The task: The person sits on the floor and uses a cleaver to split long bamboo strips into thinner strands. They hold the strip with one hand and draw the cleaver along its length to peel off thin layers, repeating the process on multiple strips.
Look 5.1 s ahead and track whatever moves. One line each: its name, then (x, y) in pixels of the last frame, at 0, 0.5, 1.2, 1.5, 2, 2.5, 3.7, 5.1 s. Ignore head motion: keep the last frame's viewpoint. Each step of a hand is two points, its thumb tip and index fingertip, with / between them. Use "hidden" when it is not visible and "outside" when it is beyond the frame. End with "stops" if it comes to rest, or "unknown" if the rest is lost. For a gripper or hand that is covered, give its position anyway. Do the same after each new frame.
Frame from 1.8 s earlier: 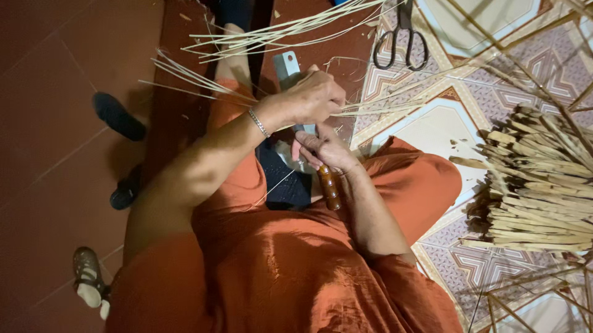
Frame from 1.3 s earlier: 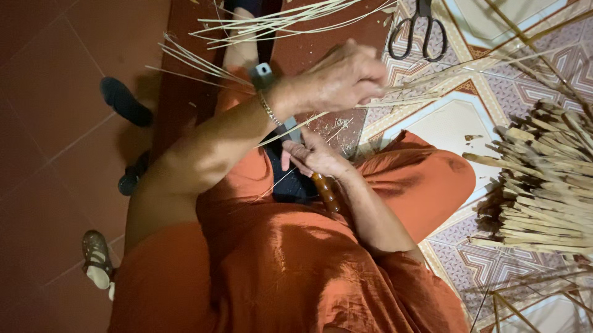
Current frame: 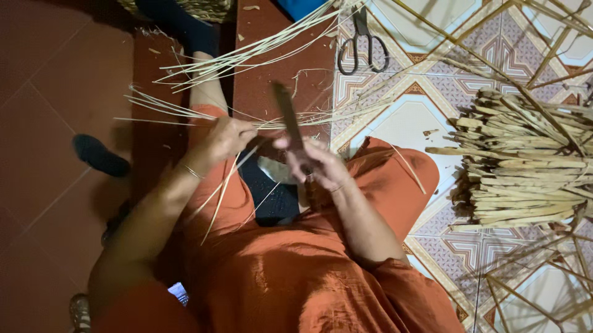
cleaver with wooden handle: (296, 143) (303, 136) (250, 156) (252, 156) (271, 142) (290, 123) (291, 126) (373, 91)
long thin bamboo strip: (243, 155) (263, 134) (267, 121) (283, 111) (290, 110) (292, 109) (302, 104) outside
left hand: (248, 133)/(248, 137) (258, 144)/(262, 138) (236, 153)/(238, 153) (235, 154)/(234, 156) (215, 177)/(213, 175) (182, 190)/(179, 189) (183, 188)/(185, 182) outside
right hand: (308, 145)/(280, 146) (301, 142)/(299, 133) (258, 160)/(253, 143) (261, 159)/(256, 142) (278, 148)/(275, 128) (294, 130)/(295, 111) (298, 133)/(298, 113) (377, 90)/(375, 63)

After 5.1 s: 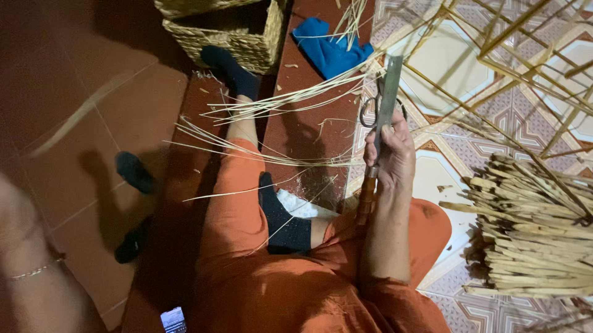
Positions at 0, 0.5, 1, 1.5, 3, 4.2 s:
cleaver with wooden handle: (383, 130) (345, 145) (313, 152) (340, 145) (310, 154) (292, 161)
long thin bamboo strip: (88, 104) (124, 129) (269, 140) (309, 139) (325, 144) (329, 136)
left hand: (25, 162)/(30, 163) (115, 135)/(107, 128) (263, 150)/(272, 149) (256, 159)/(262, 150) (239, 190)/(238, 188) (264, 175)/(268, 175)
right hand: (386, 128)/(385, 108) (345, 150)/(335, 130) (313, 157)/(306, 131) (344, 148)/(335, 128) (317, 160)/(317, 150) (301, 167)/(299, 154)

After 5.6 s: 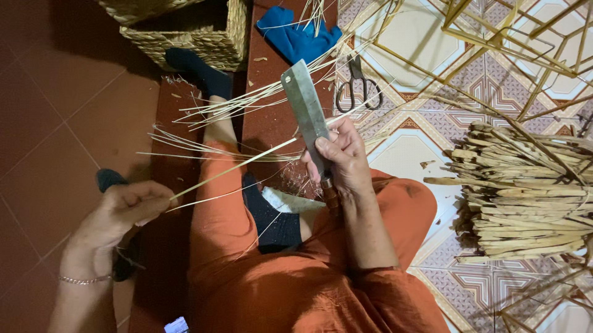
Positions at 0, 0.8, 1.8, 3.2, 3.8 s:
cleaver with wooden handle: (314, 131) (283, 150) (348, 117) (254, 171) (283, 150)
long thin bamboo strip: (287, 143) (302, 134) (253, 118) (296, 126) (303, 131)
left hand: (165, 204)/(175, 201) (239, 178)/(239, 181) (198, 177)/(201, 175) (245, 168)/(251, 173) (230, 189)/(235, 188)
right hand: (320, 140)/(325, 129) (290, 156)/(293, 144) (350, 123)/(347, 124) (265, 174)/(259, 159) (291, 157)/(292, 144)

